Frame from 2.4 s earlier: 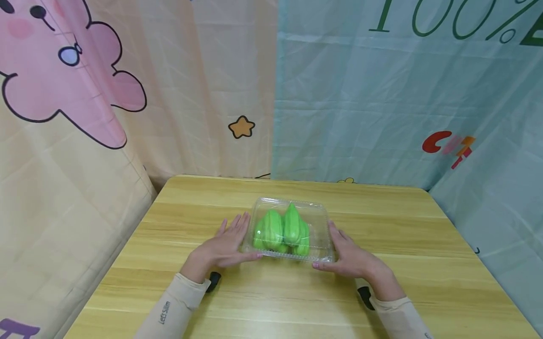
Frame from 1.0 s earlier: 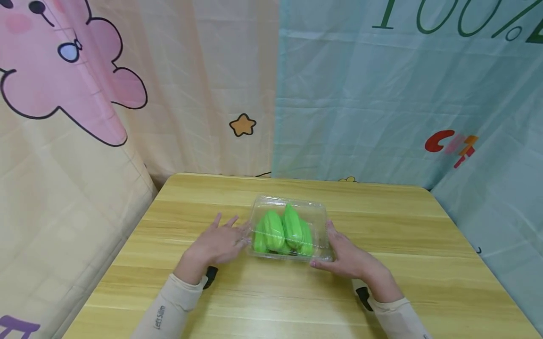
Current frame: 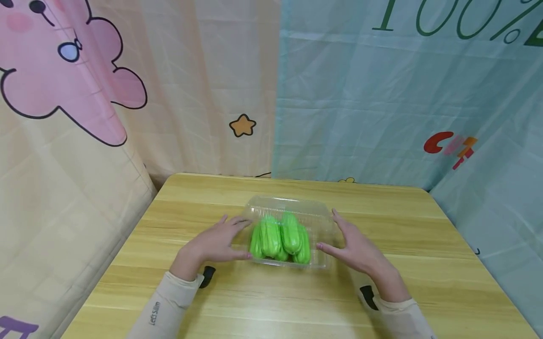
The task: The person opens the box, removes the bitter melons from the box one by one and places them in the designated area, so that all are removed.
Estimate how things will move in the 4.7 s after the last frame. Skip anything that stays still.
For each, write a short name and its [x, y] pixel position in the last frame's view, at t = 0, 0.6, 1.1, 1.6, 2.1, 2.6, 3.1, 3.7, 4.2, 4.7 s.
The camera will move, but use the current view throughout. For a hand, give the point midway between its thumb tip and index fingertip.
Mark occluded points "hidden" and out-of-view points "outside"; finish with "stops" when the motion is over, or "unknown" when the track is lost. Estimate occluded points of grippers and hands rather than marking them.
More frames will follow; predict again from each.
right hand: [324, 228] [326, 215] [325, 219] [321, 230] [322, 245] [322, 243] [320, 221] [306, 216] [300, 220] [296, 223]

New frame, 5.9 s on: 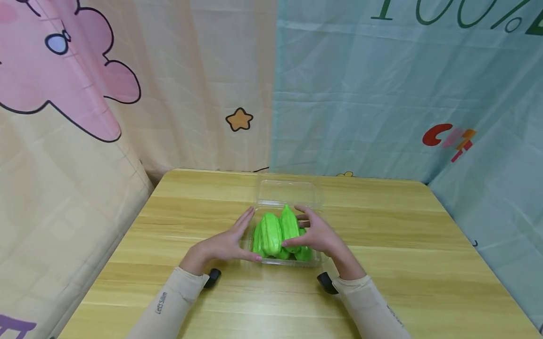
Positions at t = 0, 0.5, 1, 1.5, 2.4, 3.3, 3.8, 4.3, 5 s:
green bitter melon: [290, 229] [289, 229] [296, 223] [308, 216] [327, 210] [345, 207] [353, 211] [359, 217] [375, 223]
right hand: [287, 225] [287, 227] [294, 222] [306, 216] [327, 209] [344, 206] [353, 209] [359, 215] [374, 221]

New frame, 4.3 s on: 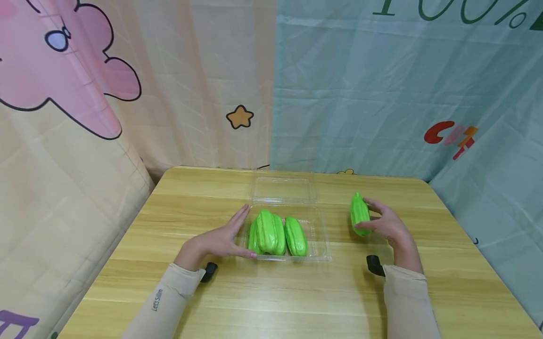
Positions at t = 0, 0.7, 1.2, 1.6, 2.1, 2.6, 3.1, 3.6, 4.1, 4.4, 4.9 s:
green bitter melon: [360, 215] [375, 221] [391, 223] [394, 224] stops
right hand: [359, 213] [375, 219] [392, 220] [397, 220] [399, 218] [398, 209] [396, 197] [386, 192] [369, 193] [359, 195] [343, 201]

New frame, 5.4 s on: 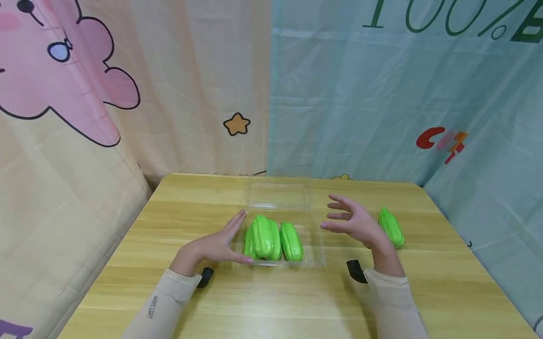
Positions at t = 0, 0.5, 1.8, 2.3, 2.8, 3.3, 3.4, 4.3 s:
right hand: [325, 211] [313, 216] [295, 229] [288, 236] [287, 237] [285, 238] stops

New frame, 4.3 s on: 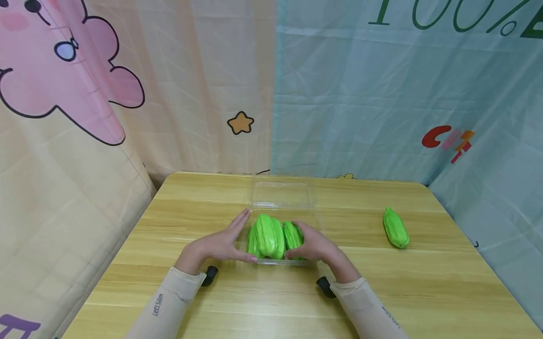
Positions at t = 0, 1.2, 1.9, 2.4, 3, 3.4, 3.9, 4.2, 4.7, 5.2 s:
green bitter melon: [294, 240] [299, 229] [304, 222] [311, 220] [322, 217] [333, 215] [340, 214] [345, 214] [353, 215] [363, 217]
right hand: [286, 240] [294, 224] [299, 218] [307, 215] [318, 212] [329, 210] [336, 209] [341, 209] [350, 210] [359, 212]

